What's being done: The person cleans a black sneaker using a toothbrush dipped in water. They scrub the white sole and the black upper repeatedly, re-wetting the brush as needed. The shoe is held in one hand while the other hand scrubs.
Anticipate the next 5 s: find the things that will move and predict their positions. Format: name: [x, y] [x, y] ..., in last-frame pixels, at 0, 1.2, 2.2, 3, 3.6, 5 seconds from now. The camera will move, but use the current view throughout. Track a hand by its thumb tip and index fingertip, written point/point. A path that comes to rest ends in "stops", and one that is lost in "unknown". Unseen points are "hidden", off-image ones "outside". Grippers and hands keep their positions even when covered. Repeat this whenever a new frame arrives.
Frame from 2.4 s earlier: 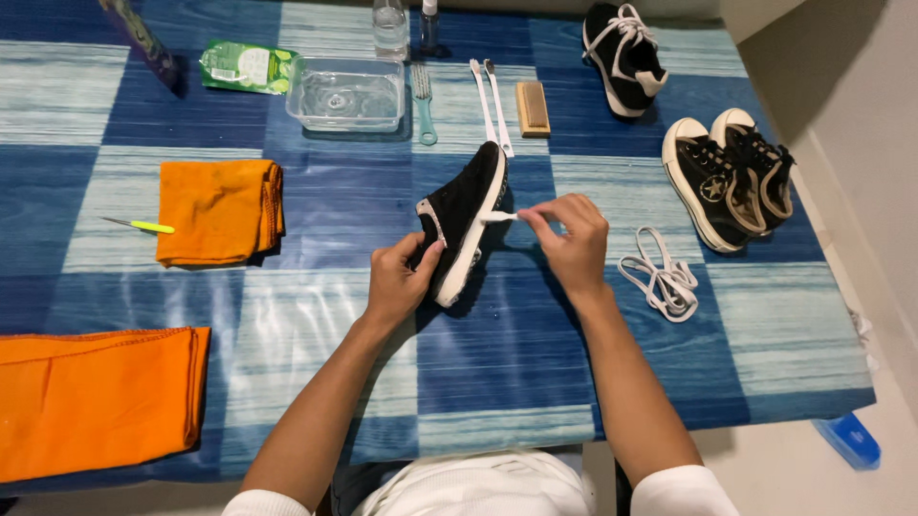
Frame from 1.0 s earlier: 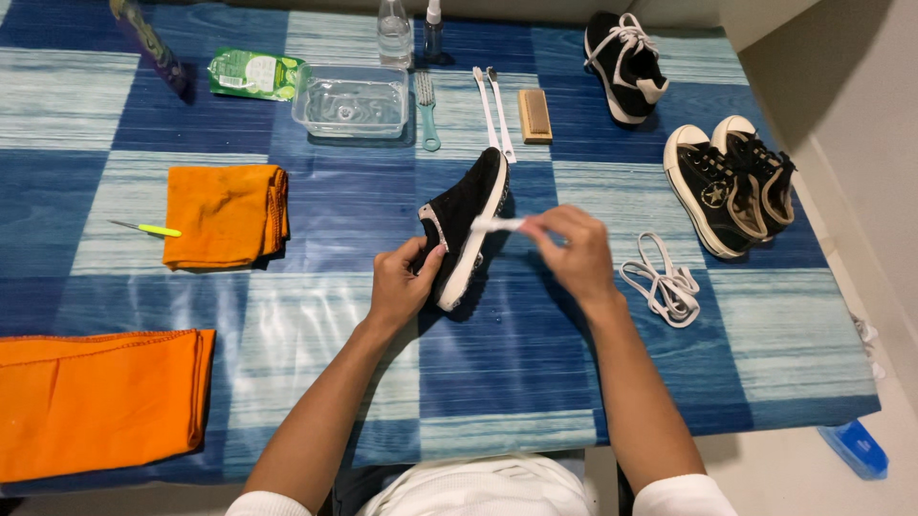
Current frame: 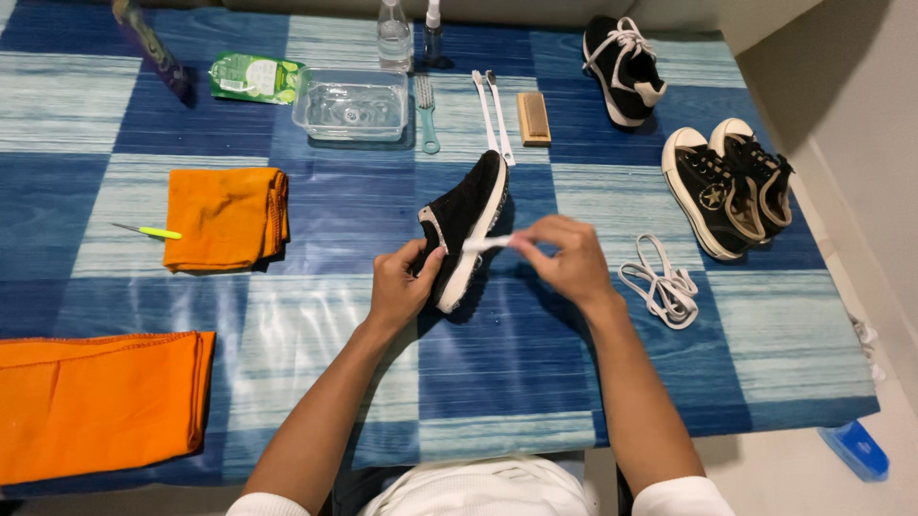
white toothbrush: [505, 241] [524, 216] [495, 259] [526, 215] [508, 245] [518, 239]
right hand: [510, 239]/[515, 240] [524, 227]/[529, 226] [502, 255]/[506, 254] [527, 225]/[532, 226] [516, 240]/[519, 239] [527, 236]/[531, 236]

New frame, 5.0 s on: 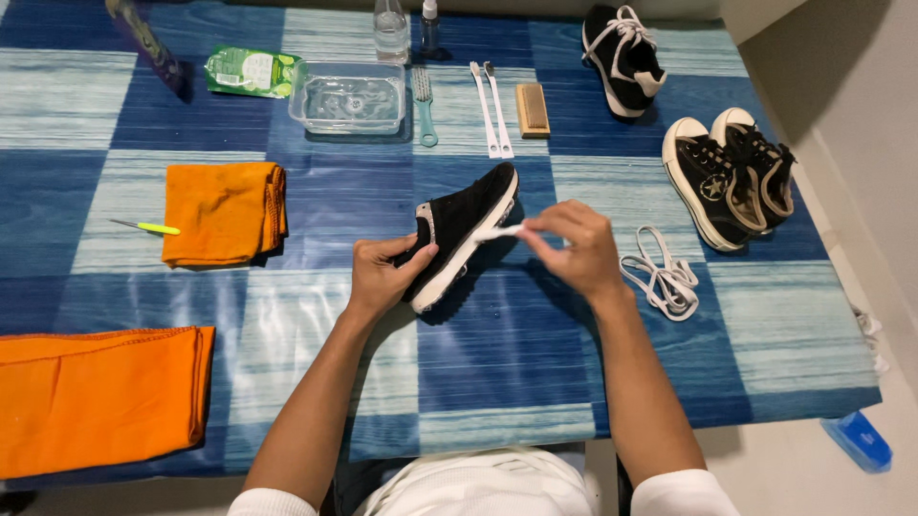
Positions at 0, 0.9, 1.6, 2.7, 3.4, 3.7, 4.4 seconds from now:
white toothbrush: [515, 229] [548, 201] [549, 198] [547, 204] [543, 198] [512, 225] [484, 245]
left hand: [434, 247]/[431, 233] [436, 248]/[433, 235] [435, 251]/[431, 236] [425, 252]/[421, 241] [422, 247]/[419, 237] [411, 236]/[413, 234] [417, 236]/[424, 240]
right hand: [524, 226]/[528, 226] [547, 202]/[553, 203] [551, 196]/[555, 199] [548, 207]/[553, 206] [541, 205]/[545, 204] [518, 221]/[521, 220] [494, 240]/[497, 239]

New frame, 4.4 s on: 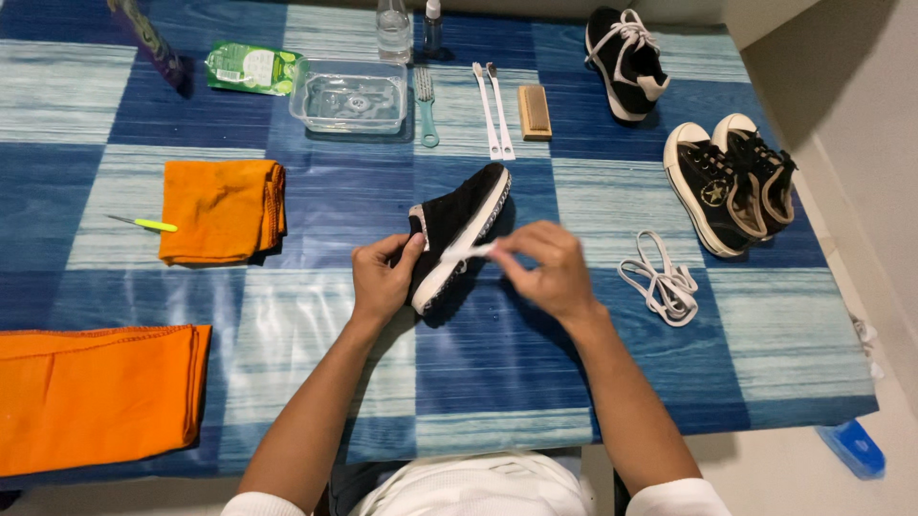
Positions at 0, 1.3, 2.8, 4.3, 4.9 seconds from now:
white toothbrush: [485, 249] [466, 272] [471, 276] [519, 228] [512, 233]
right hand: [495, 245]/[498, 244] [476, 266]/[478, 265] [477, 274]/[479, 272] [519, 231]/[524, 230] [519, 236]/[522, 236]

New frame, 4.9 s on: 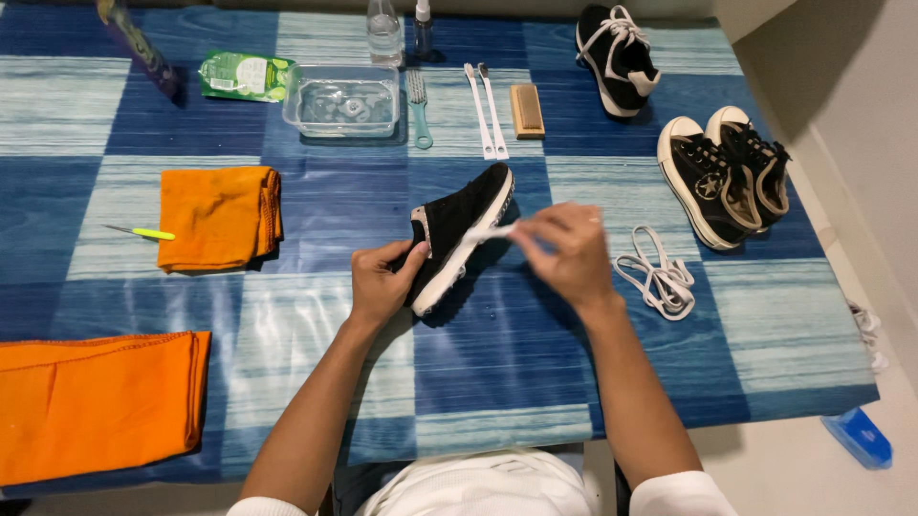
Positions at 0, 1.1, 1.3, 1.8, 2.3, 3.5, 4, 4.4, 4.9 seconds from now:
black laceless sneaker with white sole: [459, 232] [460, 234] [460, 234] [460, 237] [458, 236] [456, 235] [454, 238] [449, 244] [439, 253]
white toothbrush: [506, 231] [505, 238] [515, 227] [502, 245] [528, 210] [537, 194] [533, 194] [510, 226] [539, 212]
left hand: [423, 246]/[427, 249] [425, 249]/[428, 248] [426, 249]/[427, 248] [426, 250]/[426, 248] [425, 252]/[425, 249] [425, 251]/[425, 248] [423, 251]/[421, 246] [414, 249]/[414, 241] [410, 261]/[408, 252]
right hand: [513, 234]/[516, 234] [510, 238]/[513, 238] [516, 231]/[520, 230] [511, 238]/[516, 234] [530, 215]/[534, 216] [535, 199]/[541, 200] [532, 196]/[537, 195] [511, 223]/[519, 219] [541, 208]/[550, 204]

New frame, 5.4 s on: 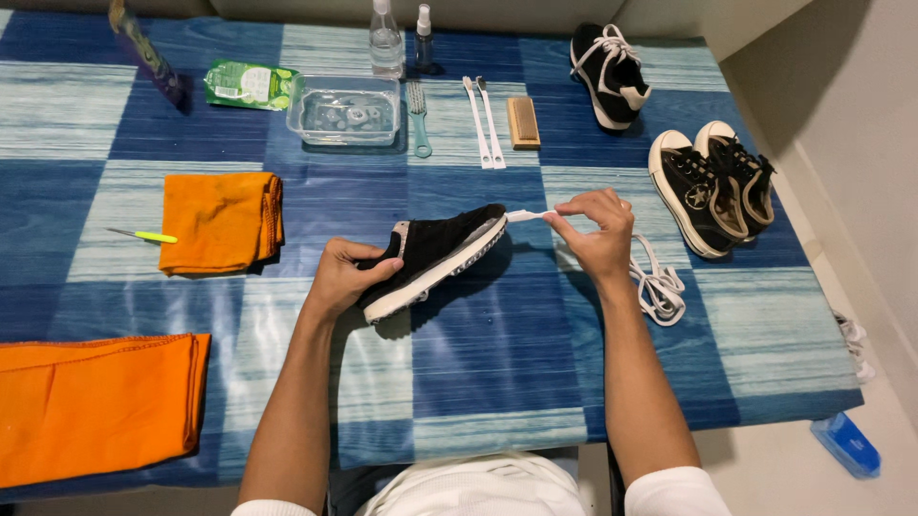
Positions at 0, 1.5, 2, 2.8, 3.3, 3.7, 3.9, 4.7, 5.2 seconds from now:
white toothbrush: [545, 215] [509, 238] [542, 211] [536, 215] [535, 212] [539, 208] [533, 218] [541, 206] [514, 222]
left hand: [406, 265]/[403, 259] [415, 268]/[414, 263] [415, 268]/[413, 263] [410, 258]/[407, 253] [411, 259]/[408, 254] [409, 255]/[406, 249] [405, 252]/[404, 250] stops
right hand: [544, 214]/[553, 211] [510, 239]/[519, 234] [540, 209]/[546, 207] [537, 213]/[542, 209] [531, 215]/[538, 213] [537, 212]/[543, 210] [533, 216]/[539, 214] [543, 207]/[548, 209] [518, 216]/[526, 217]

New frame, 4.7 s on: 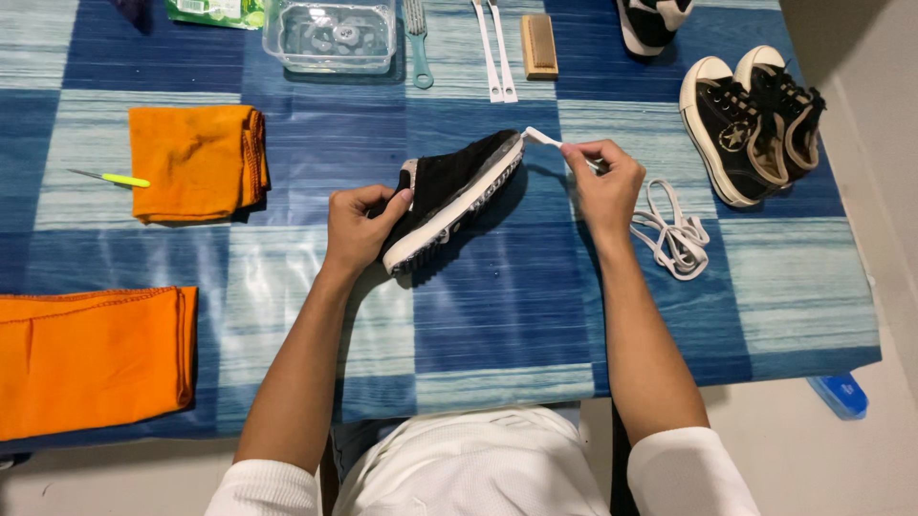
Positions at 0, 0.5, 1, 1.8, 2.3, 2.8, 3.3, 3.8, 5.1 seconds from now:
black laceless sneaker with white sole: [452, 195] [451, 195] [456, 192] [453, 192] [461, 188] stops
white toothbrush: [559, 146] [528, 165] [503, 191] [481, 200] [497, 189] [512, 185] [437, 254] [454, 242] [510, 187]
left hand: [408, 193]/[409, 207] [407, 192]/[409, 206] [413, 193]/[413, 205] [409, 193]/[412, 204] [416, 193]/[418, 209] [420, 197]/[421, 213] stops
right hand: [561, 148]/[567, 149] [533, 157]/[543, 159] [504, 189]/[518, 187] [486, 197]/[497, 196] [500, 187]/[512, 187] [509, 190]/[521, 187] [440, 249]/[455, 244] [459, 235]/[472, 230] [508, 194]/[520, 189]

